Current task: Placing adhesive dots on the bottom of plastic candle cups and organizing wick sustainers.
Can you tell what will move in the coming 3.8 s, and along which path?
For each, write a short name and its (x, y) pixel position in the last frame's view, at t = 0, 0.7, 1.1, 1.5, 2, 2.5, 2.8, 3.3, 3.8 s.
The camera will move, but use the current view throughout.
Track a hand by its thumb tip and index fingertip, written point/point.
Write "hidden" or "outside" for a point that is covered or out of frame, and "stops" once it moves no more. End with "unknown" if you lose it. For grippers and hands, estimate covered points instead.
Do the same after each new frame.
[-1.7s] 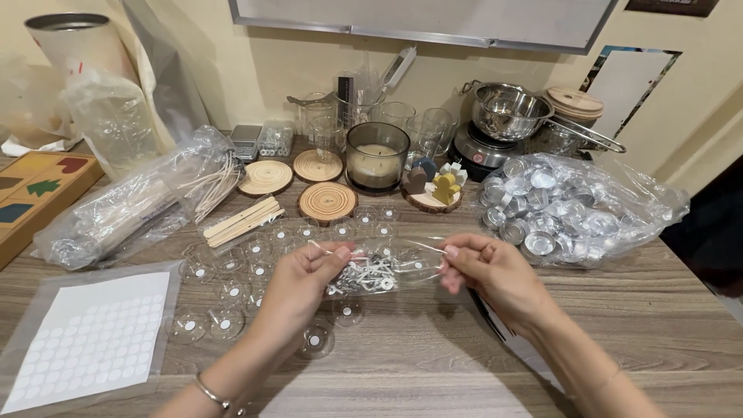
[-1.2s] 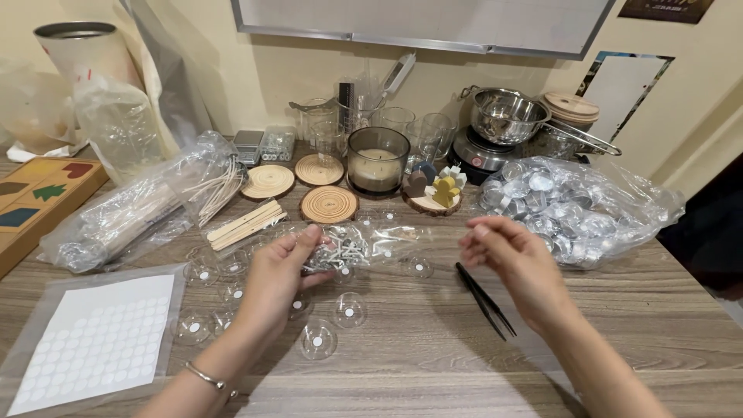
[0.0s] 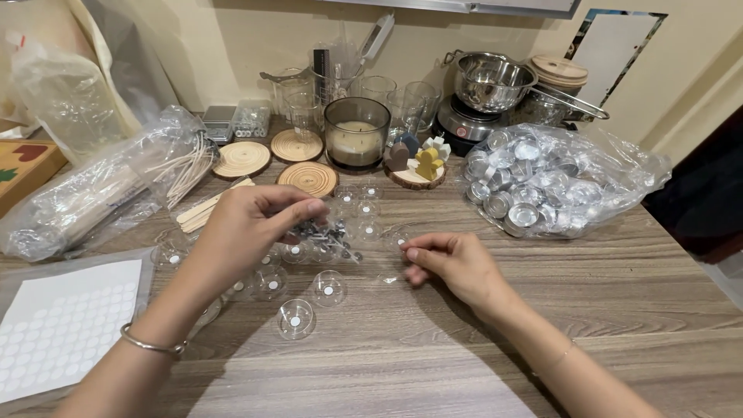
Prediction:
small clear plastic bag: (348, 246) (360, 223) (367, 230) (362, 216) (363, 208) (367, 204) (370, 201) (371, 188) (393, 210)
bunch of short wicks with metal sustainers: (325, 238) (348, 213) (362, 231) (350, 209) (359, 211) (385, 270) stops
left hand: (317, 208)/(324, 209) (358, 178)/(363, 166) (339, 224)/(342, 197) (319, 182)/(334, 183) (335, 138)/(351, 144) (346, 137)/(360, 142) (356, 142)/(365, 145) (356, 126)/(367, 126) (352, 192)/(350, 184)
right hand: (413, 254)/(404, 250) (415, 250)/(407, 247) (418, 245)/(409, 247) (421, 239)/(412, 243) (404, 253)/(399, 250) (403, 255)/(399, 249) (400, 255)/(397, 248) (404, 240)/(397, 230) (461, 210)/(444, 215)

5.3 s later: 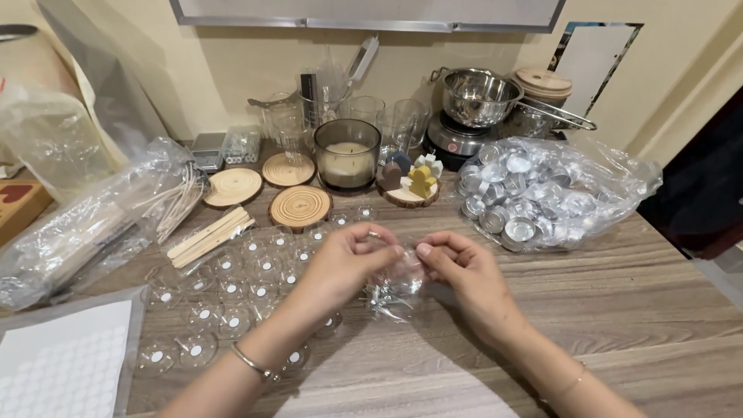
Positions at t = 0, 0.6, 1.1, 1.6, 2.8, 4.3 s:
small clear plastic bag: (395, 279) (363, 245) outside hidden hidden hidden
black tweezers: hidden hidden hidden hidden (481, 228) (420, 274)
clear plastic candle cup with adhesive dot: (402, 254) (402, 254) (402, 254) (402, 254) (431, 303) (410, 323)
left hand: (398, 245)/(402, 245) (329, 208)/(335, 210) outside outside (422, 306)/(426, 294) (414, 343)/(399, 300)
right hand: (425, 252)/(415, 250) (429, 256)/(422, 253) (428, 266)/(421, 258) (420, 265)/(416, 260) (481, 212)/(477, 221) (413, 286)/(412, 275)

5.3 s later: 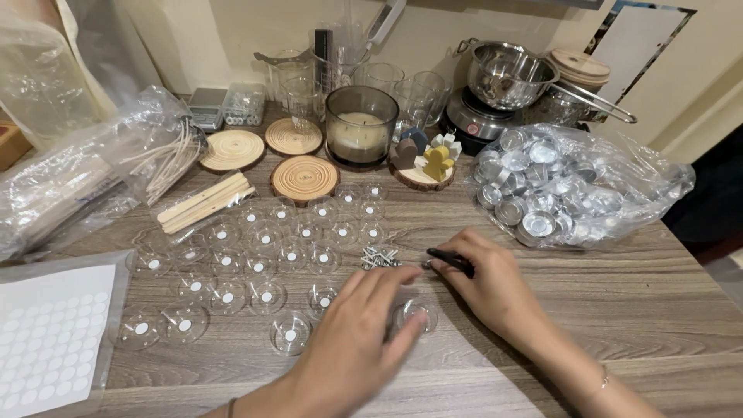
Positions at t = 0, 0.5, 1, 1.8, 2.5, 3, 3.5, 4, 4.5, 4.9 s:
black tweezers: (452, 261) (465, 287) (457, 312) (465, 318) (480, 288) (458, 292) (529, 243) (479, 253) stops
clear plastic candle cup with adhesive dot: (416, 317) (416, 317) (416, 317) (416, 317) (416, 317) (427, 343) (417, 325) (409, 353) stops
short wick with metal sustainer: (427, 264) (415, 272) (415, 273) (417, 278) (438, 259) (434, 277) (434, 277) (434, 277) hidden hidden
left hand: (426, 320)/(411, 268) (410, 288)/(411, 268) (407, 290)/(412, 266) (404, 291)/(411, 272) (424, 316)/(398, 239) (431, 343)/(419, 308) (427, 335)/(407, 300) (397, 282)/(389, 262) (392, 305)/(382, 277) (396, 293)/(389, 284)
right hand: (438, 269)/(433, 251) (423, 280)/(422, 271) (422, 285)/(423, 268) (428, 288)/(433, 274) (449, 269)/(448, 258) (454, 281)/(441, 255) (525, 221)/(491, 241) (473, 264)/(498, 268) (423, 294)/(423, 274) (420, 298)/(420, 287)

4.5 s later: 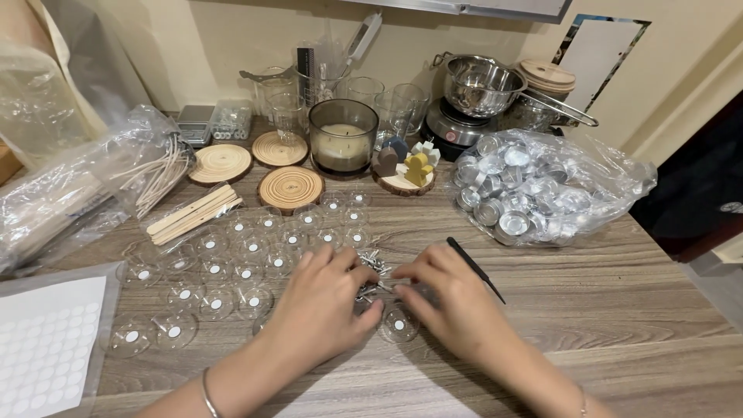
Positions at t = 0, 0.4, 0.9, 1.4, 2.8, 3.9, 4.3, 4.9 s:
short wick with metal sustainer: (384, 286) (390, 288) (395, 267) (399, 263) hidden hidden hidden hidden
short wick with metal sustainer: hidden hidden hidden hidden (400, 257) (404, 269) (413, 270) (413, 274)
left hand: (375, 303)/(365, 276) (379, 291)/(372, 283) (401, 288)/(390, 251) (389, 276)/(393, 253) (393, 275)/(392, 249) (394, 275)/(399, 272) (406, 276)/(400, 269) (405, 281)/(405, 266)
right hand: (404, 290)/(404, 272) (402, 295)/(402, 285) (410, 278)/(404, 266) (416, 272)/(412, 260) (416, 264)/(413, 260) (415, 278)/(406, 258) (421, 280)/(419, 269) (423, 279)/(419, 271)

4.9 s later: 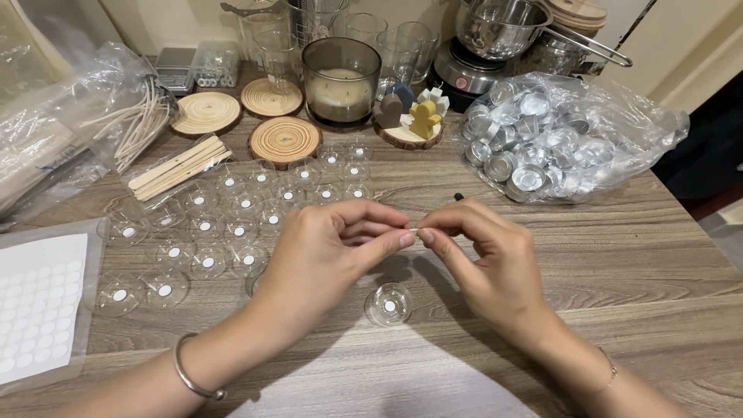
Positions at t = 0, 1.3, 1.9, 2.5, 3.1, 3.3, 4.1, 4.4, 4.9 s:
short wick with metal sustainer: (414, 231) (446, 222) stops
short wick with metal sustainer: hidden hidden (400, 231) (402, 228) (406, 230) (407, 233) (447, 235) stops
left hand: (405, 238)/(406, 222) (357, 232)/(356, 215) (396, 246)/(394, 225) (402, 241)/(398, 211) (398, 244)/(400, 226) (398, 244)/(401, 226) (357, 260)/(355, 251) (345, 253)/(348, 247) (348, 265)/(350, 250)
right hand: (426, 237)/(421, 228) (466, 205)/(460, 199) (413, 245)/(405, 228) (416, 239)/(414, 227) (418, 239)/(416, 227) (421, 240)/(418, 229) (459, 230)/(457, 218) (463, 224)/(458, 211) (476, 201)/(469, 195)

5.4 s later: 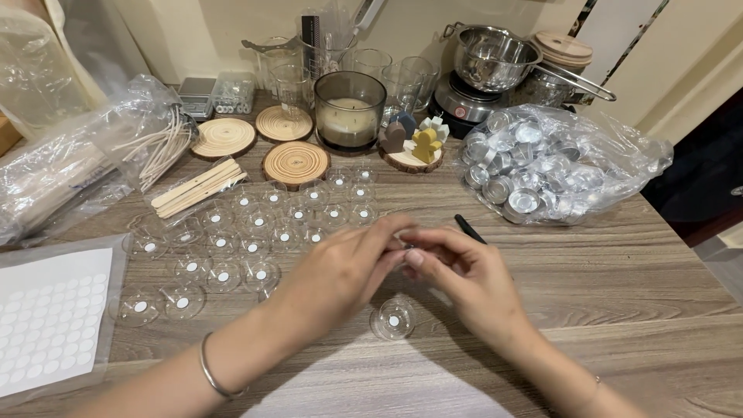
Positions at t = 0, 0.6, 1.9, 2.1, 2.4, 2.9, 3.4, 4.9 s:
short wick with metal sustainer: (407, 246) (412, 254) (412, 256) (411, 255) (408, 253) (416, 222) hidden hidden
left hand: (400, 257)/(403, 226) (402, 262)/(403, 210) (407, 269)/(403, 256) (402, 265)/(403, 253) (405, 264)/(407, 248) (415, 214)/(411, 209) (409, 226)/(411, 220) (427, 234)/(428, 225)
right hand: (416, 260)/(407, 241) (422, 265)/(408, 247) (418, 272)/(409, 248) (419, 269)/(410, 248) (424, 264)/(415, 245) (509, 194)/(512, 167) (481, 216)/(486, 182) (443, 243)/(437, 223)

